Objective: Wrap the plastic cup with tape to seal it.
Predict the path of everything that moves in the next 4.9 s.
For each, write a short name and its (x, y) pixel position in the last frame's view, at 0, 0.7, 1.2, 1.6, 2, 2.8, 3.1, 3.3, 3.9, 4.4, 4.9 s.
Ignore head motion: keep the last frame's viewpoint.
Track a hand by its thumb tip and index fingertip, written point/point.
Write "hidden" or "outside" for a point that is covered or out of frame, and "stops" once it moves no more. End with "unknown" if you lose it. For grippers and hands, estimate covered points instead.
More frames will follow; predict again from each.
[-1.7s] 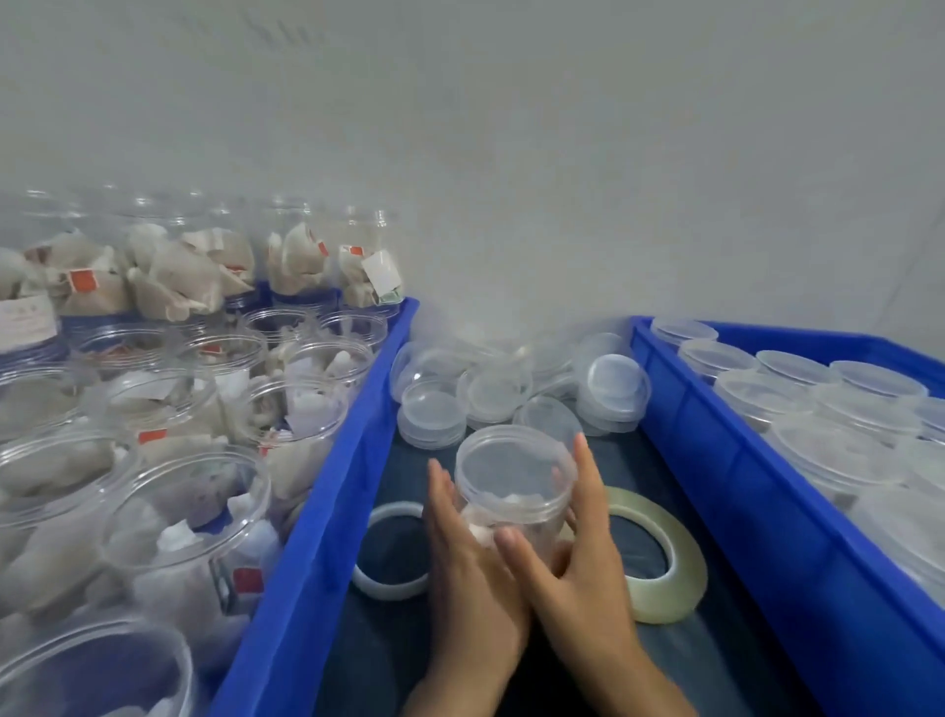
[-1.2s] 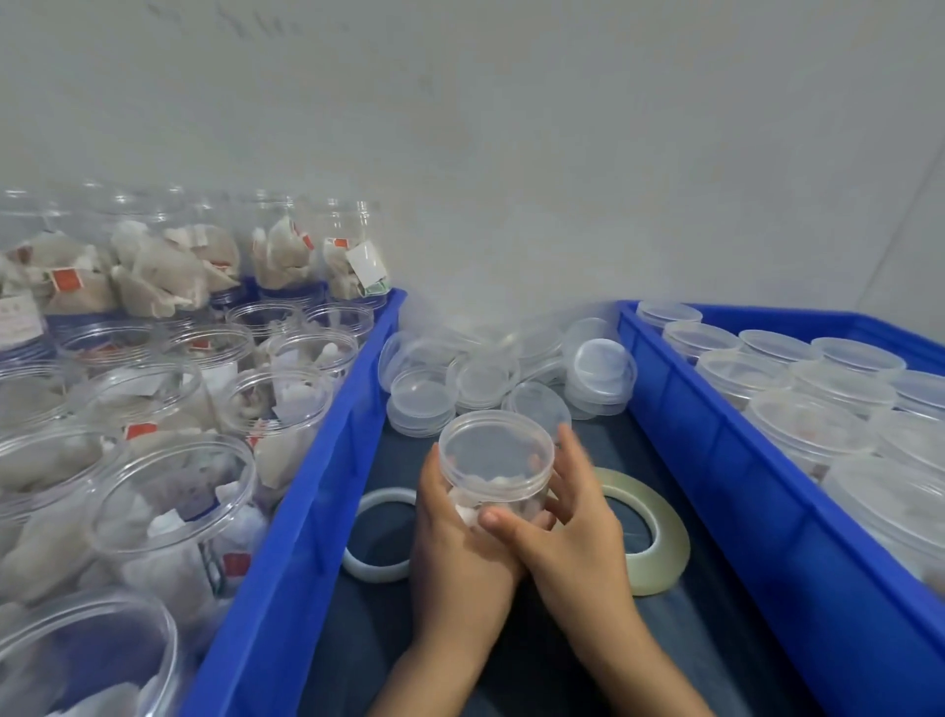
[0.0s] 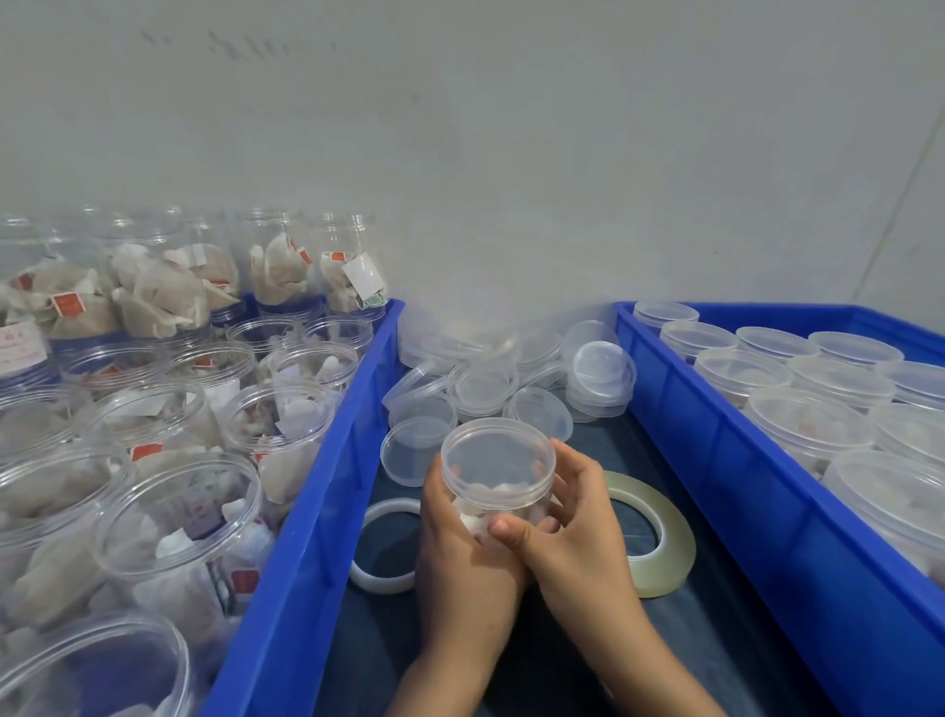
clear lidded plastic cup of tea bags: (498, 485) (498, 485) (487, 485) (485, 491) (474, 486) (516, 487) stops
yellowish roll of clear tape: (631, 534) (631, 534) (631, 534) (622, 508) (654, 470) (614, 474) (616, 472) (626, 473) stops
left hand: (549, 524)/(460, 448) (554, 523)/(458, 447) (558, 525)/(448, 445) (543, 508)/(444, 449) (538, 504)/(435, 452) (588, 509)/(583, 503) (572, 506)/(575, 500) (585, 513)/(584, 512) (550, 490)/(576, 538) (601, 501)/(579, 530) (525, 492)/(500, 559)
right hand: (482, 535)/(530, 446) (487, 534)/(524, 448) (557, 486)/(587, 430) (559, 502)/(589, 515) (676, 443)/(659, 504) (662, 467)/(621, 486) (655, 469)/(623, 491) (663, 464)/(632, 493) (656, 464)/(630, 494) (652, 464)/(626, 492) (668, 460)/(636, 491)

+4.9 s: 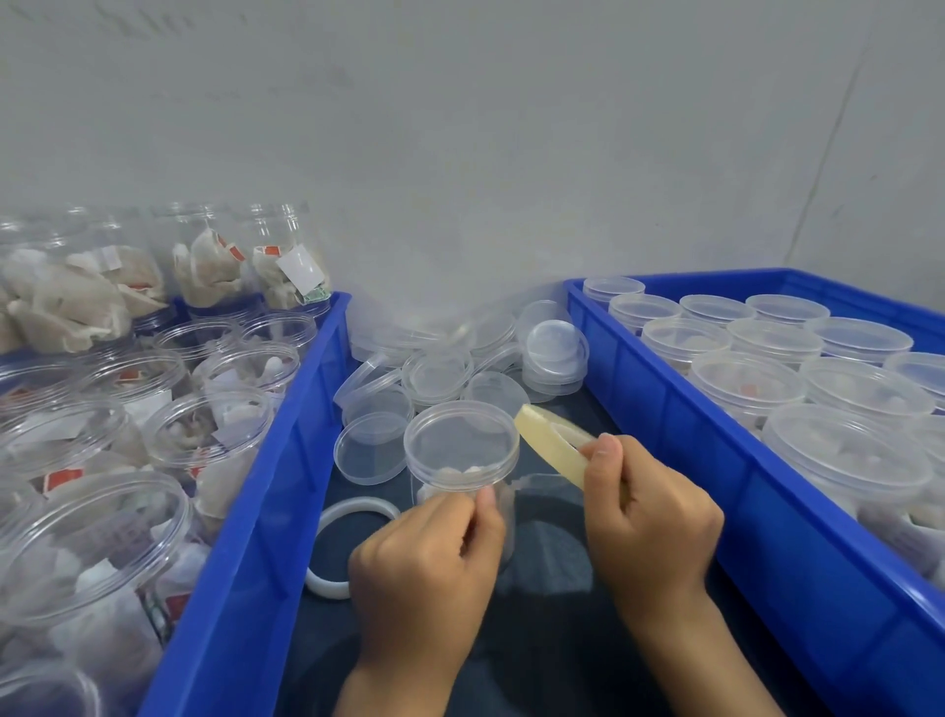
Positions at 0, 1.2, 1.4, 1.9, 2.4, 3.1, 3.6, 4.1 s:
clear lidded plastic cup of tea bags: (462, 478) (462, 478) (462, 478) (462, 478) (462, 478) (462, 478) (462, 478) (441, 493)
yellowish roll of clear tape: (569, 451) (564, 542) (583, 552) (577, 473) (603, 434) (598, 436) (592, 430) (589, 430)
left hand: (475, 479)/(455, 549) (503, 508)/(504, 526) (492, 482)/(509, 515) (510, 472)/(498, 487) (451, 482)/(452, 493) (423, 483)/(417, 496) (426, 479)/(417, 495) (461, 476)/(397, 423)
right hand: (614, 432)/(587, 466) (525, 598)/(517, 495) (584, 653)/(561, 545) (580, 507)/(585, 505) (591, 478)/(616, 489) (586, 458)/(601, 485) (576, 464)/(591, 479) (573, 473)/(592, 479)

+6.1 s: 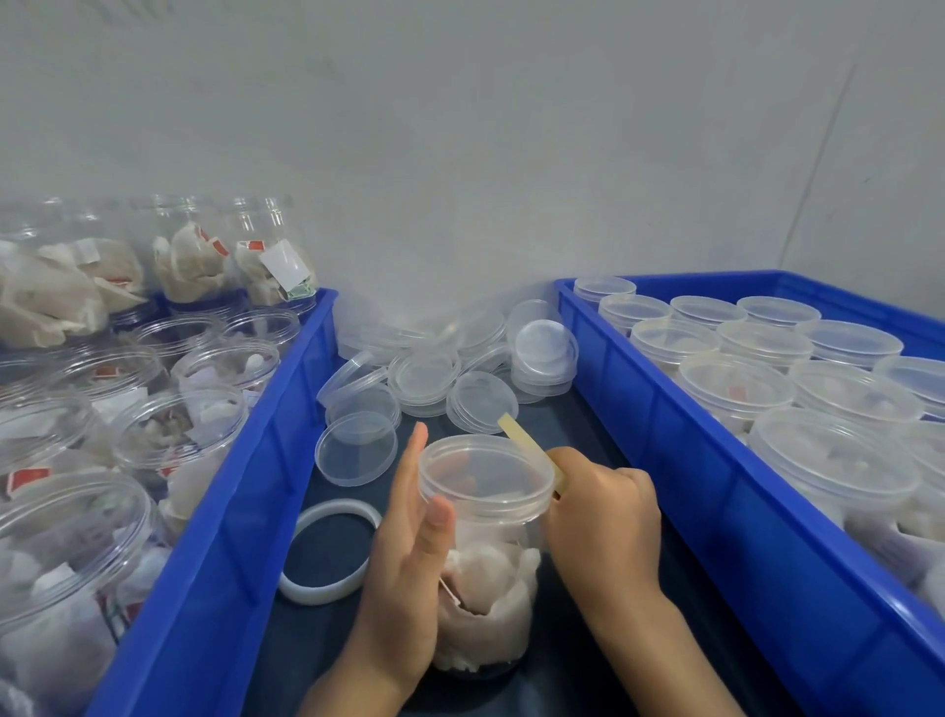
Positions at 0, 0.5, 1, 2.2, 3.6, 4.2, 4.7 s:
clear lidded plastic cup of tea bags: (486, 553) (474, 532) (464, 514) (461, 526) (484, 547) (459, 547) (375, 516)
yellowish roll of clear tape: (537, 457) (535, 460) (532, 463) (544, 458) (540, 494) (519, 504) (521, 445)

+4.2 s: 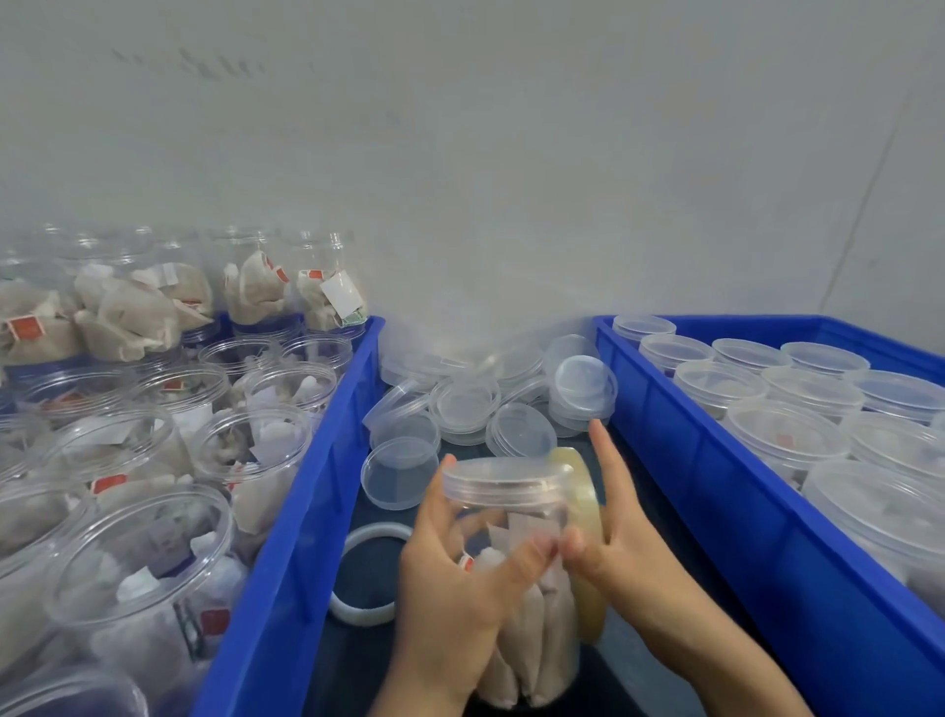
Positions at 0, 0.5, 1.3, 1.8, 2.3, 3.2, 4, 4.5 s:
clear lidded plastic cup of tea bags: (517, 579) (431, 542) (523, 589) (534, 604) (557, 619) (496, 584) (499, 578) (568, 613)
yellowish roll of clear tape: (580, 541) (575, 481) (611, 467) (639, 464) (585, 480) (573, 502) (586, 467) (564, 470)
left hand: (575, 556)/(482, 447) (498, 507)/(373, 428) (561, 559)/(527, 461) (574, 598)/(560, 482) (542, 502)/(571, 475) (553, 523)/(466, 459) (531, 530)/(496, 456) (606, 566)/(586, 498)
right hand: (547, 555)/(576, 411) (566, 495)/(558, 455) (600, 453)/(605, 420) (621, 456)/(678, 404) (620, 450)/(631, 428) (584, 520)/(555, 458) (613, 528)/(600, 493) (549, 508)/(558, 462)

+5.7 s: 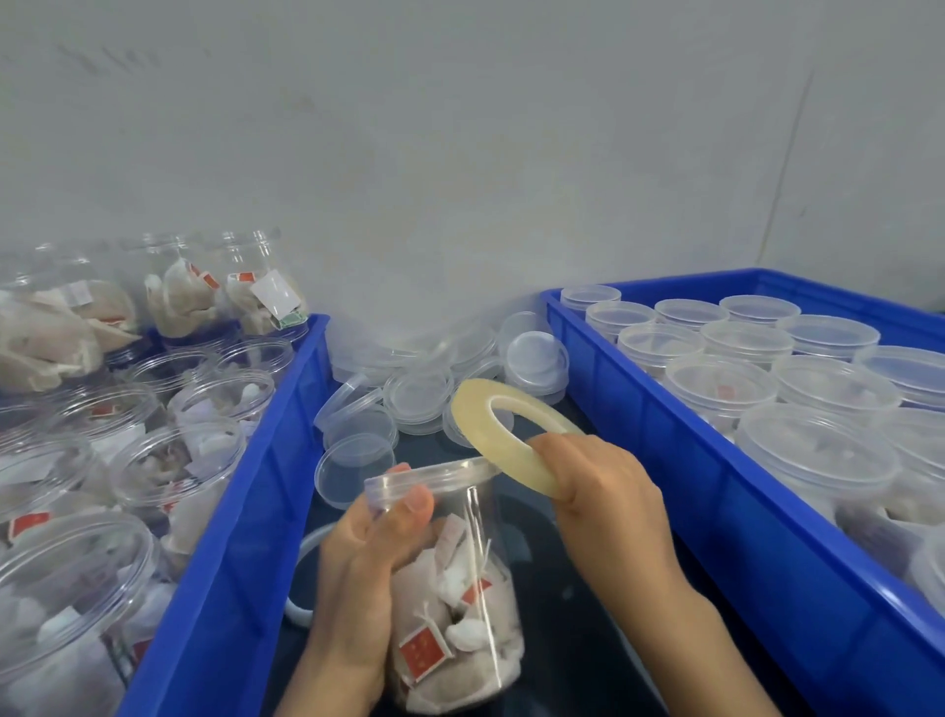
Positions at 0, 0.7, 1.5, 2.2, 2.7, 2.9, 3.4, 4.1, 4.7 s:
clear lidded plastic cup of tea bags: (446, 585) (469, 590) (418, 560) (438, 593) (451, 612) (464, 627) (467, 645) (466, 648) (457, 633)
yellowish roll of clear tape: (521, 436) (531, 447) (500, 479) (548, 458) (604, 466) (546, 474) (550, 490) (602, 515) (569, 495)
left hand: (444, 504)/(424, 464) (448, 488)/(400, 430) (486, 530)/(384, 441) (536, 559)/(455, 410) (514, 555)/(480, 466) (574, 560)/(524, 481) (554, 574)/(539, 490) (552, 553)/(521, 494) (527, 528)/(494, 494)
right hand: (565, 513)/(539, 484) (551, 477)/(530, 420) (503, 502)/(498, 394) (518, 497)/(499, 374) (568, 493)/(543, 384) (535, 495)/(509, 394) (532, 538)/(499, 412) (522, 549)/(523, 439) (515, 537)/(512, 472)

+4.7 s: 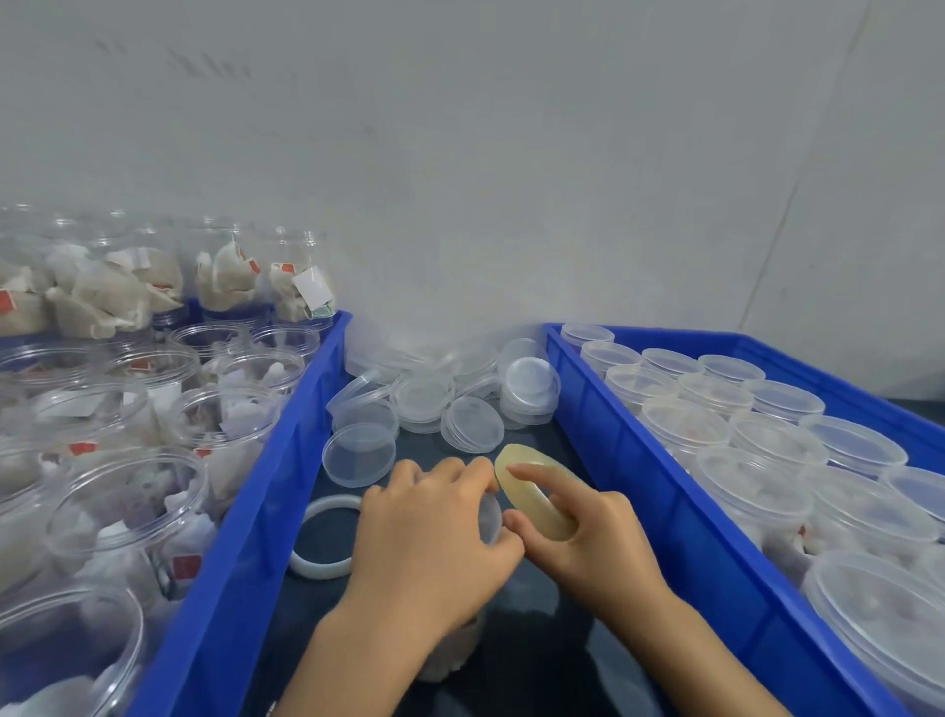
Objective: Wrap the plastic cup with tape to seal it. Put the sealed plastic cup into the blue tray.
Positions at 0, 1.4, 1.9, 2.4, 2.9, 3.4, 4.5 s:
clear lidded plastic cup of tea bags: (446, 584) (424, 537) (439, 548) (438, 570) (436, 592) (447, 560) (656, 297)
yellowish roll of clear tape: (548, 494) (496, 449) (507, 481) (518, 513) (518, 513) (518, 513) hidden
left hand: (513, 508)/(489, 481) (464, 469)/(445, 464) (510, 507)/(476, 475) (494, 502)/(472, 478) (508, 461)/(449, 447) (458, 528)/(427, 509) (646, 295)/(647, 266)
right hand: (501, 519)/(504, 467) (455, 449)/(468, 426) unknown

